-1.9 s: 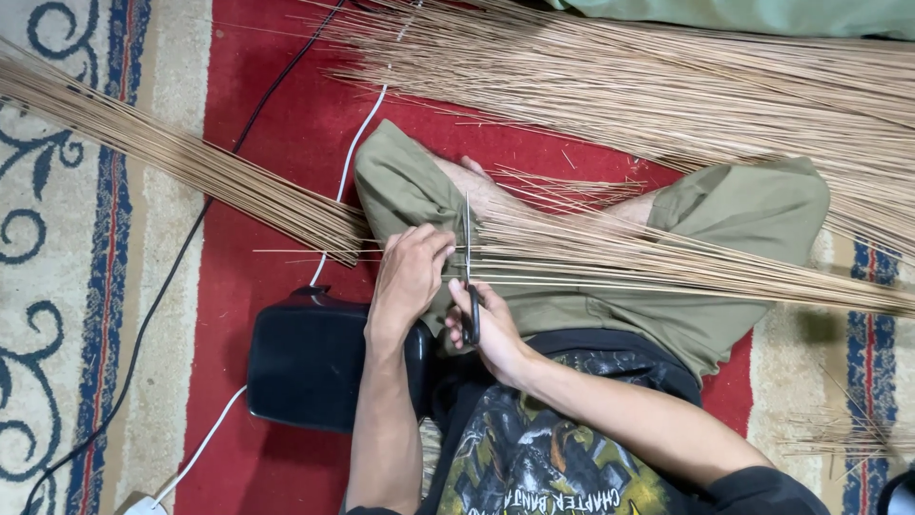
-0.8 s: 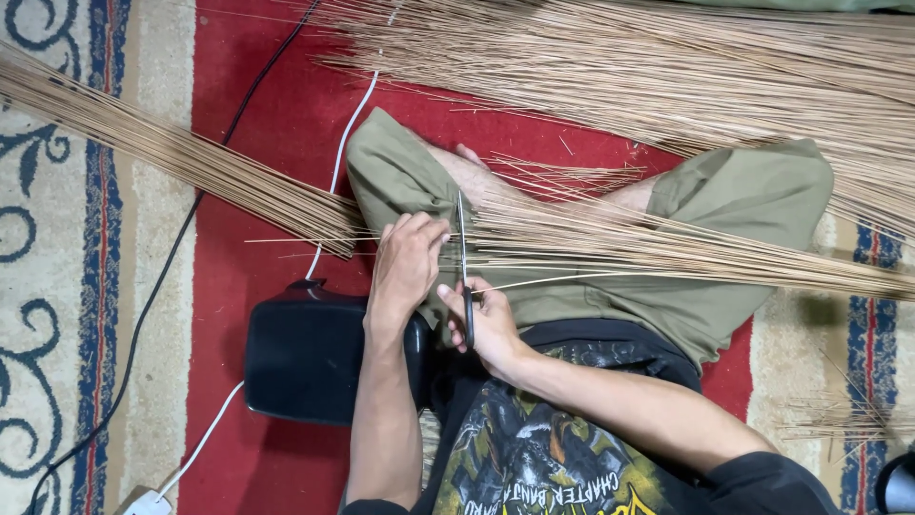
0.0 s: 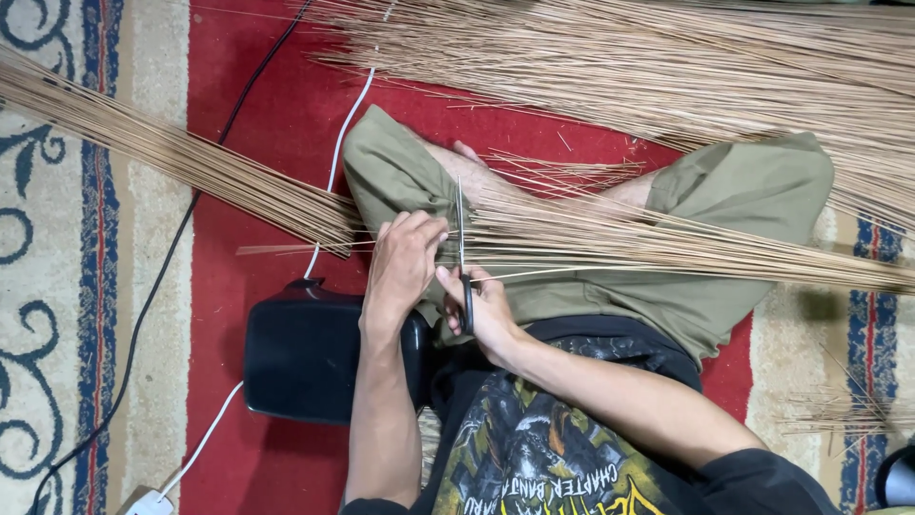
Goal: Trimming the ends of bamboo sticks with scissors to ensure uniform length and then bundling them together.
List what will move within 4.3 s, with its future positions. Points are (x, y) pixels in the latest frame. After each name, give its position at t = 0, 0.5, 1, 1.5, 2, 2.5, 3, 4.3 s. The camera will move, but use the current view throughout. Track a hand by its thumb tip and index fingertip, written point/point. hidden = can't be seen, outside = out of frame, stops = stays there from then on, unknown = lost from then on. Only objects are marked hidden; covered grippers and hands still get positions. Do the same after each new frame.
black-handled scissors: (463, 267) (462, 274) (461, 289) (528, 241) (590, 231) (675, 220) (711, 186) (615, 150)
thin bamboo stick piece: (352, 243) (353, 239) (335, 245) (365, 254) (447, 251) (578, 238) (611, 204) (572, 179)
left hand: (449, 233)/(451, 239) (447, 229)/(450, 233) (430, 218)/(431, 216) (460, 231)/(461, 227) (547, 260)/(552, 256) (563, 243)/(570, 242) (556, 202)/(559, 201) (517, 186)/(522, 189)
right hand: (442, 267)/(452, 282) (442, 280)/(454, 294) (447, 302)/(451, 310) (490, 268)/(504, 245) (555, 264)/(573, 232) (634, 252)/(657, 219) (672, 221)/(696, 188) (632, 178)/(628, 155)

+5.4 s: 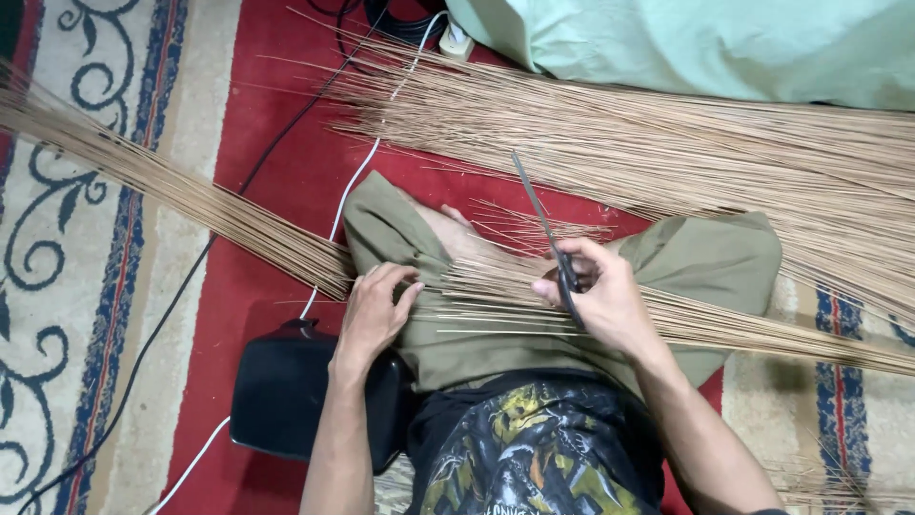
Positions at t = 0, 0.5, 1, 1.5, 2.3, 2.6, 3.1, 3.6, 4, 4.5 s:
black-handled scissors: (555, 250) (454, 348) (451, 371) (447, 361) (426, 340) (426, 330) (432, 329) (433, 329) (432, 325) (433, 333)
right hand: (538, 288)/(549, 250) (441, 372)/(441, 368) (439, 389)/(439, 393) (439, 372)/(436, 386) (407, 341)/(415, 352) (408, 332)/(417, 343) (414, 328)/(419, 339) (414, 332)/(421, 344) (412, 332)/(422, 342) (414, 343)/(425, 352)

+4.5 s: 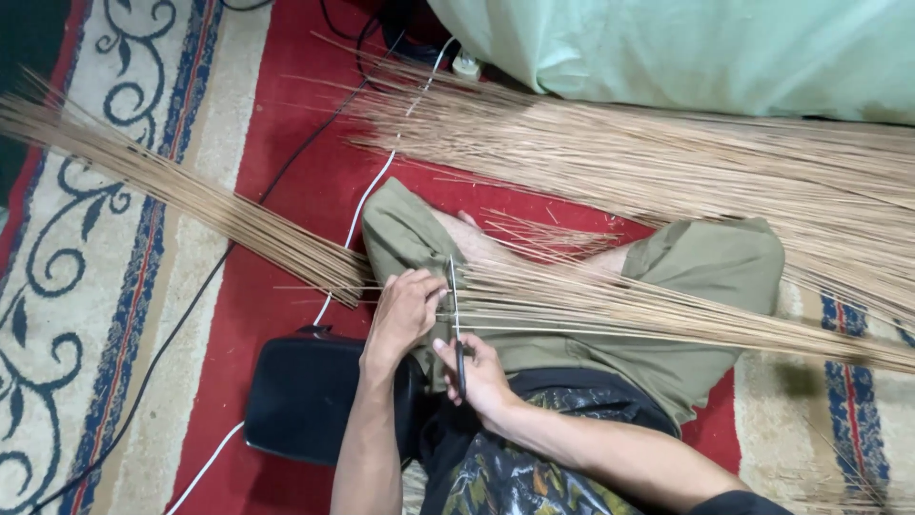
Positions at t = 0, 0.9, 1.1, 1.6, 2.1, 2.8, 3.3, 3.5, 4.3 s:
black-handled scissors: (457, 335) (451, 341) (483, 309) (526, 267) (628, 220) (619, 218) (573, 227) (515, 272) (440, 365)
thin bamboo stick piece: (366, 288) (336, 290) (344, 285) (431, 282) (564, 233) (561, 239) hidden hidden hidden
left hand: (440, 295)/(447, 286) (406, 274)/(415, 261) (416, 269)/(428, 263) (493, 289)/(501, 292) (521, 241)/(522, 244) (520, 237)/(522, 230) (439, 263)/(439, 264) (420, 301)/(423, 290) (415, 290)/(418, 286)
right hand: (440, 344)/(449, 353) (433, 361)/(440, 366) (458, 337)/(468, 314) (506, 299)/(517, 269) (615, 252)/(626, 222) (617, 249)/(625, 224) (552, 262)/(564, 229) (499, 295)/(501, 276) (432, 372)/(433, 389)

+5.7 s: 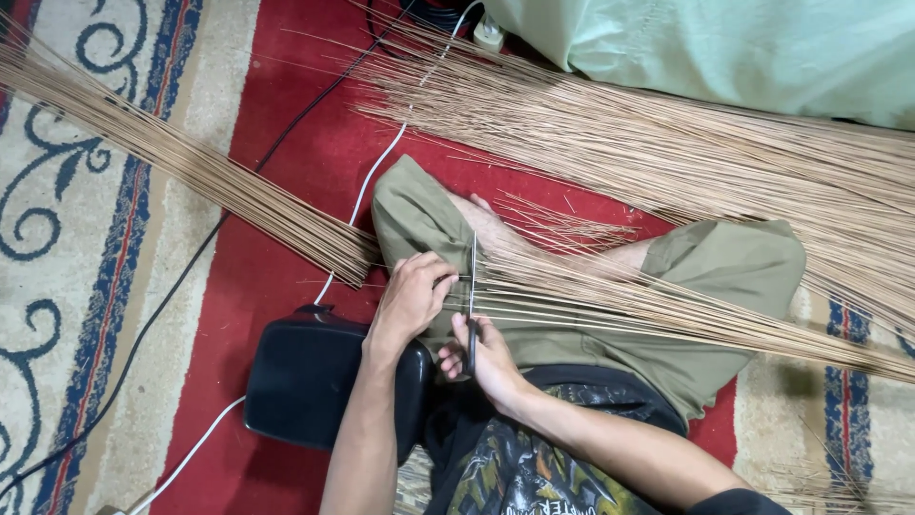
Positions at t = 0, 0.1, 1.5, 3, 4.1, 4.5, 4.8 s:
black-handled scissors: (470, 312) (471, 313) (463, 323) (669, 224) (627, 239) (503, 324) (465, 353)
thin bamboo stick piece: (383, 266) (384, 267) (368, 272) (615, 234) hidden hidden hidden
left hand: (451, 279)/(461, 275) (452, 278)/(461, 276) (431, 263)/(433, 260) (576, 236)/(577, 237) (460, 268)/(459, 263) (436, 292)/(436, 280) (435, 281)/(432, 276)
right hand: (459, 312)/(457, 324) (457, 313)/(457, 323) (443, 334)/(455, 342) (643, 253)/(659, 235) (600, 259)/(605, 241) (498, 339)/(476, 329) (464, 366)/(451, 381)

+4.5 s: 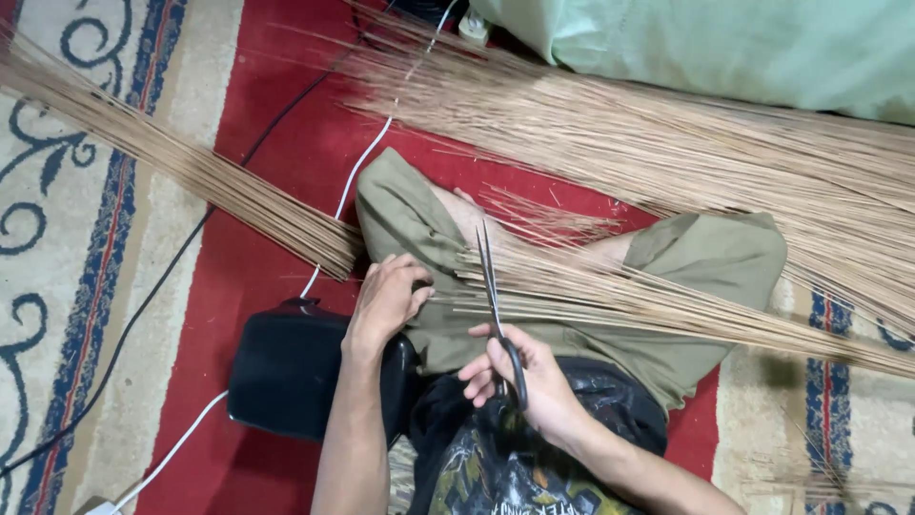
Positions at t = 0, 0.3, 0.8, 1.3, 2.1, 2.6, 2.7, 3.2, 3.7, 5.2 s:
black-handled scissors: (497, 326) (460, 355) (458, 348) (453, 328) (454, 325) (454, 329) (455, 330) (453, 328) (455, 326) (460, 331)
thin bamboo stick piece: hidden (358, 271) (354, 275) (352, 279) (348, 275) (343, 274) (342, 288) (342, 285) stops
right hand: (493, 342)/(469, 331) (458, 369)/(446, 384) (448, 350)/(442, 364) (438, 332)/(434, 344) (441, 339)/(435, 343) (438, 338)/(438, 343) (437, 340)/(439, 344) (436, 338)/(439, 341) (441, 332)/(440, 337) (442, 339)/(447, 350)

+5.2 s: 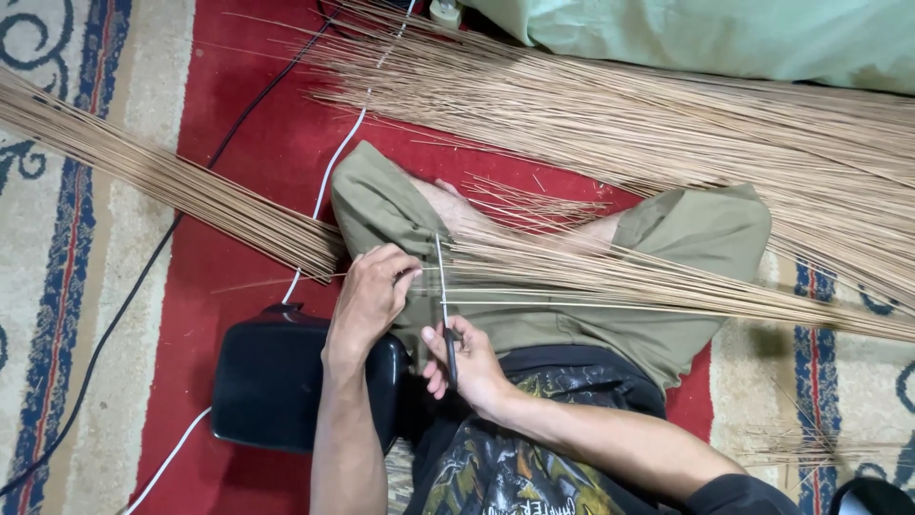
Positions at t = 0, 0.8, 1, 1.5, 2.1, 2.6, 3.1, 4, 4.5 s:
black-handled scissors: (446, 320) (575, 257) (603, 266) (678, 219) (648, 189) (640, 235) (514, 331) (439, 367) (433, 333)
thin bamboo stick piece: (329, 276) (406, 261) (456, 267) (600, 238) (583, 216) hidden hidden hidden hidden
left hand: (420, 270)/(423, 273) (490, 272)/(500, 273) (553, 293)/(562, 294) (559, 239)/(564, 241) (540, 232)/(536, 199) (448, 260)/(449, 252) (419, 290)/(421, 281) (411, 278)/(414, 275) (409, 279)/(413, 275)
right hand: (428, 329)/(433, 340) (543, 294)/(559, 260) (574, 307)/(591, 270) (640, 249)/(661, 224) (635, 222)/(649, 200) (617, 257)/(619, 231) (501, 359)/(491, 326) (427, 375)/(425, 382) (419, 340)/(419, 347)

